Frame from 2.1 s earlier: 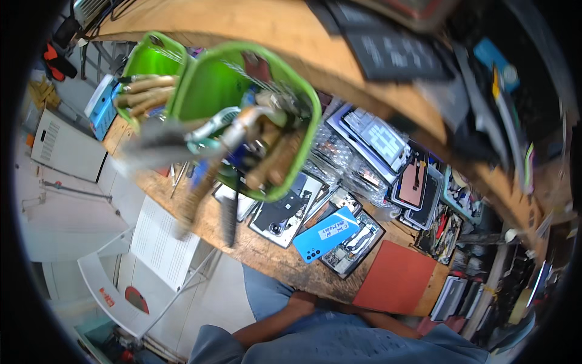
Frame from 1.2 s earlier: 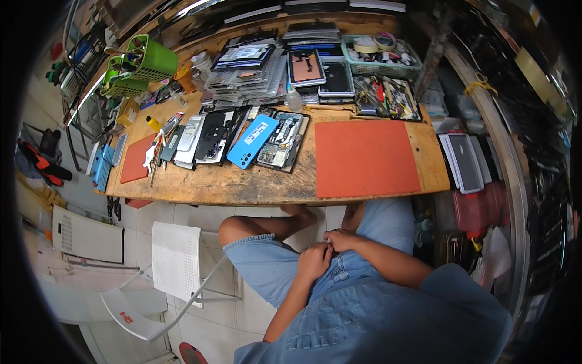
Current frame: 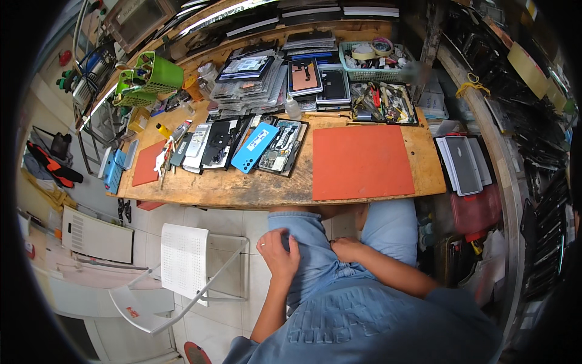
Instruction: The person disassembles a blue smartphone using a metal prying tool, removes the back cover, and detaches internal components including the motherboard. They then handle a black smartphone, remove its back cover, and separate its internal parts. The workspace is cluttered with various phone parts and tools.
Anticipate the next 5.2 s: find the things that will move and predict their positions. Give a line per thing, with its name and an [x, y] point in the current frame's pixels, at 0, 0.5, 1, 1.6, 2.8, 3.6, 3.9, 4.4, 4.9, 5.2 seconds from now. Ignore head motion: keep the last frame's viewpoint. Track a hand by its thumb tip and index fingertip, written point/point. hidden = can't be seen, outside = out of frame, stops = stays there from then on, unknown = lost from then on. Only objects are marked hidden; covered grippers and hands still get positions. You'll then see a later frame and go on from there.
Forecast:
blue smartphone: [255, 147] [255, 147] [251, 154] [323, 139] [368, 141] stops
white box tray with black rim: hidden hidden hidden hidden [455, 161] [480, 163] [465, 130] [339, 158] [337, 171] [347, 166]
thin white packing sheet: hidden hidden hidden hidden [455, 164] [464, 143] [467, 134] [350, 156] [345, 173] [261, 171]
left hand: [296, 238]/[283, 229] [306, 237]/[282, 224] [295, 239]/[283, 237] [288, 239]/[280, 237] [309, 213]/[303, 209] [314, 215]/[309, 212] [323, 240]/[324, 238] [348, 169]/[352, 150] [354, 180]/[352, 165] [231, 152]/[244, 160]
right hand: [337, 253]/[334, 247] [351, 262]/[349, 258] [270, 150]/[251, 144] [343, 163]/[329, 124] [474, 172]/[480, 171] [483, 201]/[489, 191] [472, 180]/[475, 174] [366, 201]/[368, 157] [362, 193]/[357, 145] [372, 194]/[371, 139]

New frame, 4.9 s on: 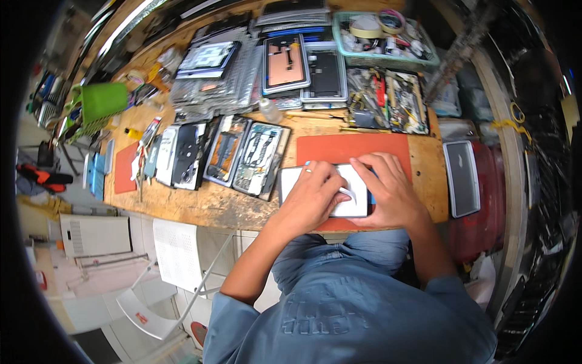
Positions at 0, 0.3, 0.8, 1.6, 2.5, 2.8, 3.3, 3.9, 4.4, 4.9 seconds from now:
blue smartphone: [367, 180] [367, 180] [367, 180] [325, 182] [369, 188] [355, 183] [347, 186] [349, 183] stops
white box tray with black rim: [325, 191] [338, 187] [283, 162] [246, 156] stops
thin white packing sheet: [335, 192] [228, 226] [217, 253] hidden hidden hidden hidden hidden hidden hidden
metal prying tool: hidden hidden hidden hidden hidden hidden [406, 126] [390, 183] [391, 174] [384, 151]
left hand: [345, 201]/[344, 184] [190, 205]/[207, 212] [209, 259]/[210, 252] [207, 196]/[210, 193] [328, 192]/[339, 178] [330, 183]/[334, 163] [335, 204]/[334, 179] [344, 205]/[332, 175] [351, 203]/[337, 171] [346, 205]/[349, 184]
right hand: [354, 216]/[351, 163] [364, 216]/[370, 157] [303, 202]/[312, 169] [340, 212]/[351, 176] [401, 182]/[403, 173] [376, 115]/[377, 115] [394, 152]/[396, 150] [359, 189]/[364, 185] [361, 178]/[365, 174] [364, 184]/[370, 180]

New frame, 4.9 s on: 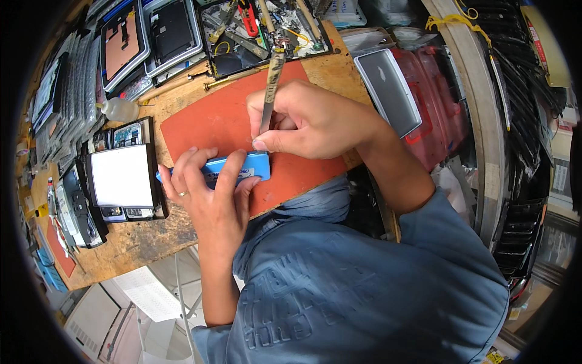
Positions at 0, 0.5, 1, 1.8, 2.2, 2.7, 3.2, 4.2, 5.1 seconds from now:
blue smartphone: [218, 169] [215, 169] [216, 168] [214, 178] [213, 182] [216, 192] [212, 193] [213, 193] [210, 150]
blue phone back cover with gray inside: hidden hidden [225, 176] [237, 190] [232, 192] [226, 204] [237, 214] [230, 210] [202, 163]
metal prying tool: [271, 94] [316, 130] [316, 133] [306, 190] [298, 177] [287, 201] [286, 211] [286, 210] [310, 132]
left hand: [251, 178]/[242, 153] [247, 180]/[261, 146] [248, 180]/[249, 166] [232, 185]/[238, 190] [232, 192]/[241, 195] [238, 202]/[150, 187] [221, 201]/[130, 194] [203, 194]/[139, 184] [252, 165]/[170, 139]
right hand: [258, 147]/[264, 140] [278, 157]/[286, 150] [277, 161]/[281, 155] [278, 191]/[284, 188] [268, 180]/[259, 165] [268, 206]/[256, 192] [268, 219]/[257, 201] [266, 214]/[254, 198] [244, 128]/[214, 89]

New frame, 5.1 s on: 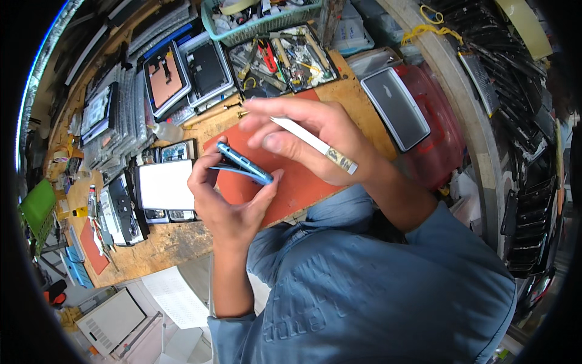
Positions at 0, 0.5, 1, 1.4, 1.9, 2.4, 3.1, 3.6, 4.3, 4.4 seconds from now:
blue smartphone: [244, 163] [256, 150] [258, 155] [261, 164] [242, 189] [239, 177] [226, 166] [210, 186] [207, 191] [207, 190]
blue phone back cover with gray inside: [238, 173] [252, 171] [255, 174] [256, 182] [241, 203] [240, 198] [242, 184] [233, 204] [246, 216] [246, 216]
metal prying tool: [314, 144] [325, 124] [339, 151] [342, 180] [353, 192] [321, 192] [291, 152] [256, 173] stops
left hand: [277, 176]/[213, 154] [280, 166]/[232, 165] [282, 169]/[237, 172] [288, 174]/[241, 180] [276, 188]/[226, 203] [270, 180]/[220, 200] [236, 182]/[229, 194] [224, 206]/[219, 216] [237, 224]/[233, 237] [237, 224]/[233, 237]
right hand: [266, 143]/[244, 118] [281, 150]/[285, 144] [297, 168]/[300, 162] [300, 182]/[308, 176] [298, 199]/[298, 191] [281, 194]/[279, 187] [249, 155]/[249, 153] [224, 176]/[226, 174] stops

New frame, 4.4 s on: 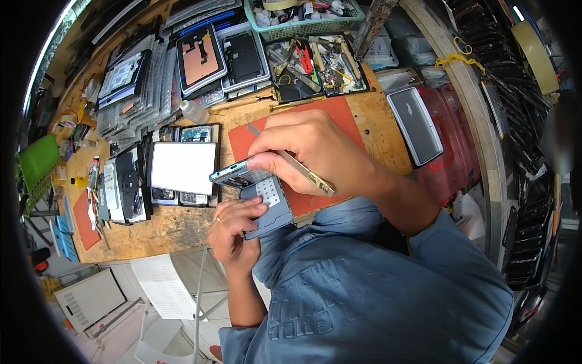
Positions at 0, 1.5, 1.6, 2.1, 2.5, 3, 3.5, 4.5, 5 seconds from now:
blue smartphone: [238, 171] [237, 182] [238, 182] [237, 180] [233, 189] [236, 181] [237, 174] [302, 106] [274, 116]
blue phone back cover with gray inside: [266, 207] [280, 219] [281, 219] [281, 218] [278, 212] [280, 217] [281, 218] [285, 222] [183, 163]
metal prying tool: [292, 161] [299, 170] [299, 170] [297, 166] [297, 173] [293, 165] [289, 152] [376, 102] [363, 127]
left hand: [255, 214]/[250, 226] [259, 220]/[260, 227] [258, 221]/[260, 227] [259, 222]/[261, 227] [263, 209]/[260, 198] [261, 209]/[262, 207] [264, 216]/[266, 212] [272, 226]/[276, 220] [162, 202]/[159, 178]
right hand: [258, 164]/[260, 159] [262, 176]/[266, 168] [262, 175]/[266, 168] [263, 174]/[261, 166] [264, 178]/[262, 171] [260, 175]/[261, 166] [254, 158]/[255, 149] [344, 78]/[335, 86] [335, 105]/[320, 103]

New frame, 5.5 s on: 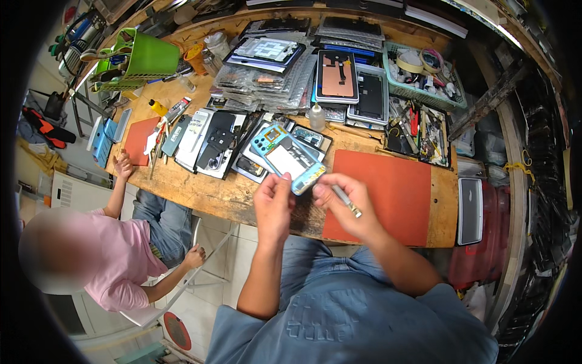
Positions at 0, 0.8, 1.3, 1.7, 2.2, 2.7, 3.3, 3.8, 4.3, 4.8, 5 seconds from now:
blue smartphone: [287, 158] [278, 168] [165, 167] [154, 161] [141, 154] [128, 146] stops
white box tray with black rim: [277, 157] [277, 171] [165, 169] [155, 162] [142, 153] [130, 144] [130, 144] hidden hidden hidden hidden
metal prying tool: [345, 199] [342, 189] [386, 176] [377, 144] stops
tray with disassembled white phone: [266, 52] [266, 52] [266, 52] [266, 52] [266, 52] [266, 52] [237, 67] [257, 160] [272, 159] [277, 162] [287, 168]
white phone back cover: [268, 49] [268, 49] [268, 49] [268, 49] [268, 49] [268, 49] [238, 64] [261, 165] [286, 145] [302, 142] [300, 139]
left hand: [286, 172]/[289, 187] [276, 198]/[261, 184] [159, 193]/[153, 186] [132, 174]/[130, 171] [201, 190]/[201, 186] [242, 83]/[242, 90] [212, 77]/[219, 84] [232, 170]/[237, 168] [258, 187]/[259, 194] [273, 181]/[261, 176] [283, 185]/[270, 181]
right hand: [321, 187]/[317, 182] [321, 180]/[324, 182] [373, 167]/[373, 161] [400, 163]/[405, 148] [370, 206]/[372, 194] [366, 207]/[369, 196] [368, 207]/[370, 199] [355, 205]/[356, 194] [284, 185]/[296, 157] [312, 157]/[317, 143] [314, 151]/[317, 142]

